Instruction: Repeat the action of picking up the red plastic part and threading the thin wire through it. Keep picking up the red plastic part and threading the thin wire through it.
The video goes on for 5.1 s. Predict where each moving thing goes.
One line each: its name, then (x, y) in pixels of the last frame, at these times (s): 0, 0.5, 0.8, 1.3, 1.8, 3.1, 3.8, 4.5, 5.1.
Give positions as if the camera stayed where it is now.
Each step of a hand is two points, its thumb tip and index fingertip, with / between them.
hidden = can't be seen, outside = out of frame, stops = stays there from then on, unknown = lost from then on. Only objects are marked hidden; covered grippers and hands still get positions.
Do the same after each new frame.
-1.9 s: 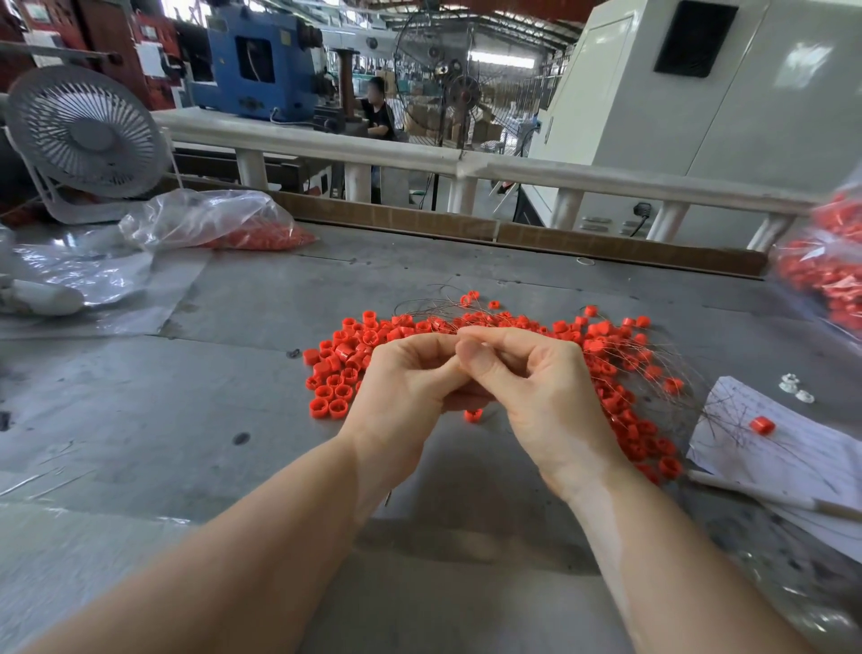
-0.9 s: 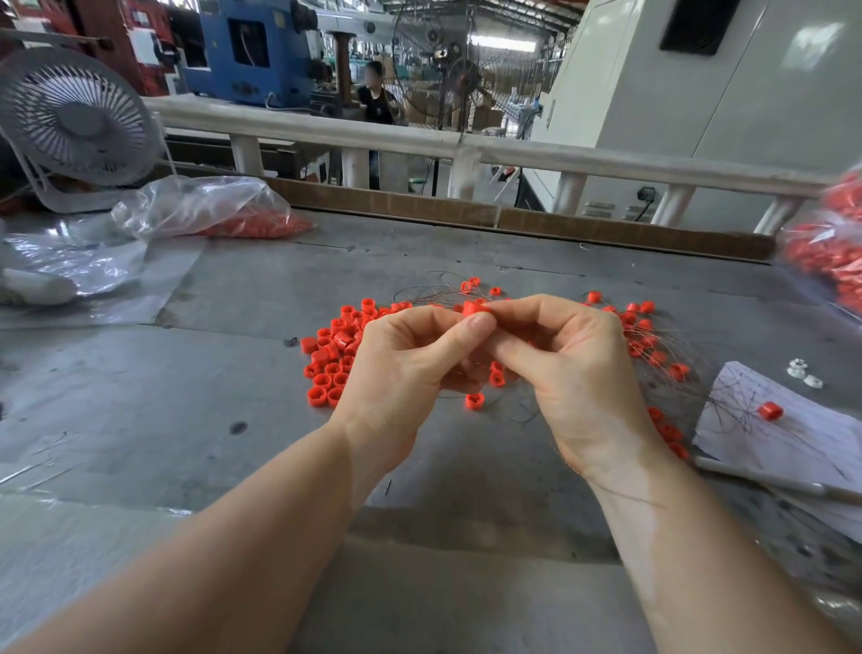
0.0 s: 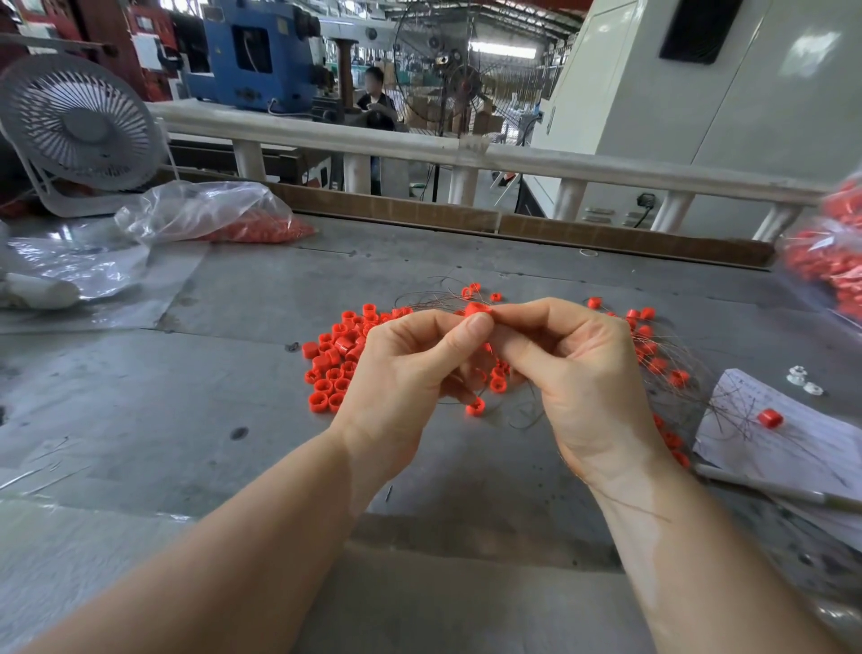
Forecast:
red plastic cap: (475, 312) (460, 366) (457, 368) (462, 352) (464, 362) (458, 361) (580, 269) hidden hidden
thin wire: (492, 321) (485, 319) (480, 318) (474, 322) (472, 333) (466, 346) (625, 285) hidden hidden
left hand: (493, 326)/(496, 355) (479, 323)/(484, 280) (469, 312)/(498, 298) (465, 308)/(495, 312) (467, 314)/(478, 340) (457, 314)/(465, 334) (443, 335)/(449, 330) (459, 371)/(469, 367) (491, 407)/(493, 387)
right hand: (482, 323)/(476, 309) (482, 330)/(475, 318) (481, 330)/(473, 323) (481, 330)/(477, 319) (470, 338)/(467, 332) (460, 358)/(459, 375) (654, 294)/(630, 308) (616, 346)/(601, 323) (502, 370)/(469, 348)

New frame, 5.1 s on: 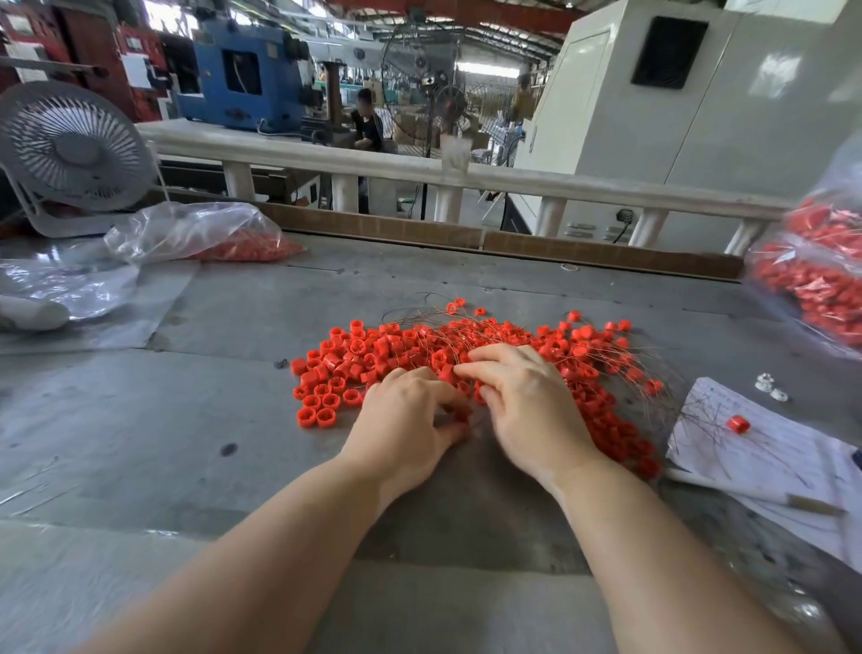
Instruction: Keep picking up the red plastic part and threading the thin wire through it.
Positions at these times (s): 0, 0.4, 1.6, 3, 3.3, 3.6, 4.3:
red plastic cap: (461, 415) hidden hidden (453, 330) (455, 331) stops
thin wire: hidden hidden (534, 304) (473, 330) (474, 332) (474, 337) (475, 343)
left hand: (474, 418)/(477, 399) (465, 394)/(459, 384) (467, 362)/(470, 336) (453, 345)/(466, 314) stops
right hand: (485, 382)/(453, 361) (469, 392)/(448, 379) (530, 306)/(517, 287) (482, 331)/(473, 329) (478, 334)/(470, 331) (478, 337)/(469, 336) (480, 339)/(471, 344)

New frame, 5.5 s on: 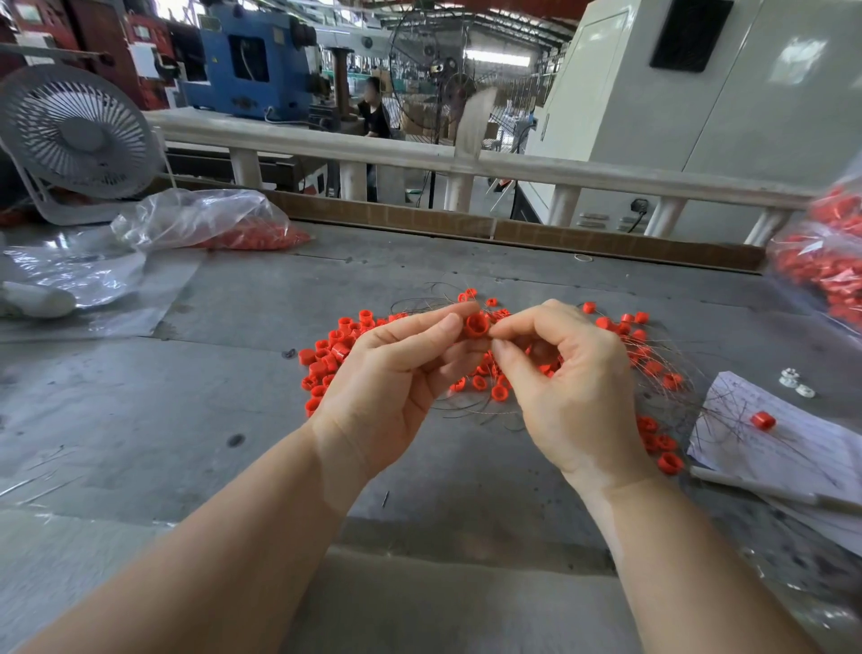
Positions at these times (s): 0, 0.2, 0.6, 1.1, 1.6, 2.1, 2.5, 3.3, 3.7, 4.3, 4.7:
thin wire: (489, 337) (489, 337) (489, 336) (489, 328) (489, 324) (490, 333) (486, 351) (491, 319) (486, 328) stops
left hand: (456, 325)/(485, 309) (460, 331)/(483, 311) (462, 339)/(483, 310) (456, 327)/(477, 301) (459, 333)/(480, 300) (465, 340)/(485, 299) (468, 339)/(489, 307) (458, 339)/(479, 311) stops
right hand: (494, 334)/(485, 337) (494, 335)/(485, 338) (495, 334)/(485, 336) (490, 333)/(482, 327) (488, 327)/(483, 321) (477, 334)/(487, 323) (476, 352)/(481, 338) (490, 327)/(486, 323) (483, 331)/(476, 325) (489, 334)/(477, 330) (491, 335)/(479, 327)

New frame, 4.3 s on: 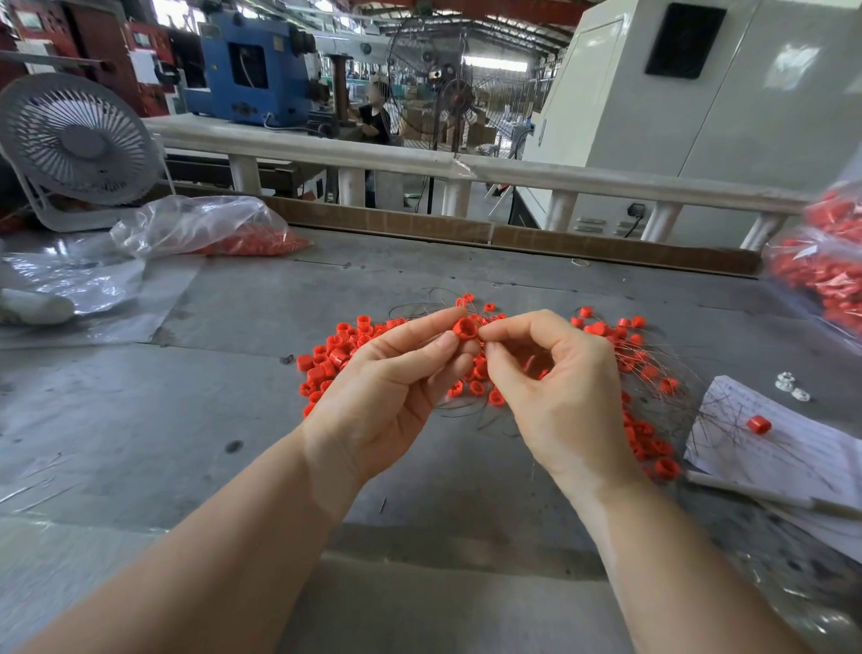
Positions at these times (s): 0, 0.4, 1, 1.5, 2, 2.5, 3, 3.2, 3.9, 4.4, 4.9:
thin wire: (481, 337) (482, 338) (484, 334) (483, 331) (483, 337) (484, 353) (465, 339) (459, 359) (438, 433) (431, 445) (430, 446)
small red plastic insert: hidden hidden hidden hidden hidden hidden hidden hidden (494, 339) (507, 318) (506, 317)
right hand: (485, 340)/(474, 336) (488, 341)/(475, 333) (487, 337)/(476, 330) (482, 336)/(477, 332) (466, 346)/(484, 338) (477, 358)/(487, 354) (512, 352)/(517, 346) (512, 367)/(497, 364) (485, 340)/(492, 334) (506, 324)/(507, 316) (514, 321)/(502, 318)

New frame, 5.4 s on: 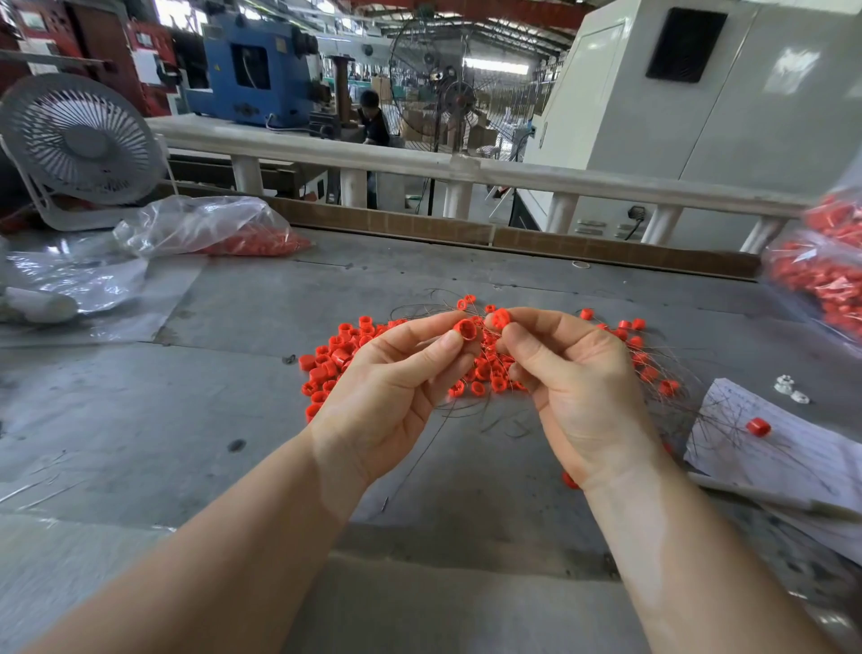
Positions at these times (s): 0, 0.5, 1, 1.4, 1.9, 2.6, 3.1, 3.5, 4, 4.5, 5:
red plastic cap: (466, 329) (468, 331) (467, 329) (468, 328) (467, 327) (471, 329) (476, 332) stops
thin wire: (430, 445) (421, 449) (425, 447) (432, 447) (452, 439) (461, 411) (473, 420) (479, 425) stops
left hand: (458, 342)/(471, 318) (458, 342)/(474, 320) (459, 341)/(472, 319) (456, 344)/(473, 315) (456, 343)/(474, 315) (461, 345)/(479, 311) (467, 347)/(488, 322) stops
right hand: (506, 332)/(493, 316) (514, 323)/(499, 321) (513, 326)/(502, 316) (489, 325)/(491, 319) (499, 324)/(497, 327) (484, 339)/(479, 344) (469, 348)/(464, 354) (485, 349)/(476, 353) (487, 344)/(484, 351) (487, 345)/(481, 353) (492, 343)/(486, 345)

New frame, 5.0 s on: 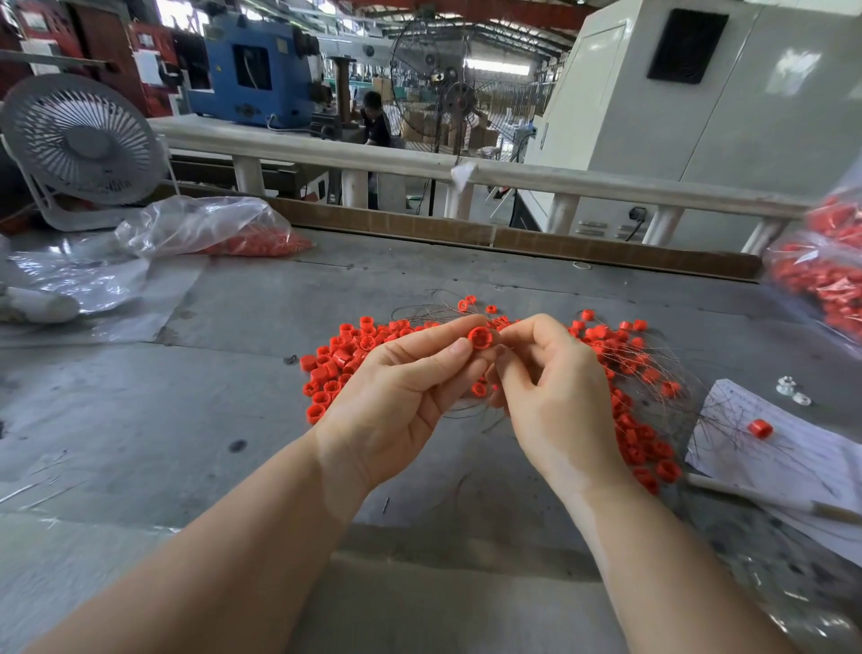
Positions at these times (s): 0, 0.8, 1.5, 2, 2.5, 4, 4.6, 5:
thin wire: (485, 426) (485, 429) (465, 431) (436, 415) (399, 489) hidden hidden hidden
right hand: (494, 344)/(488, 345) (489, 342)/(485, 345) (478, 349)/(471, 360) (486, 338)/(486, 344) (482, 331)/(479, 328) (485, 343)/(482, 345) (489, 344)/(483, 347) (486, 341)/(477, 340)

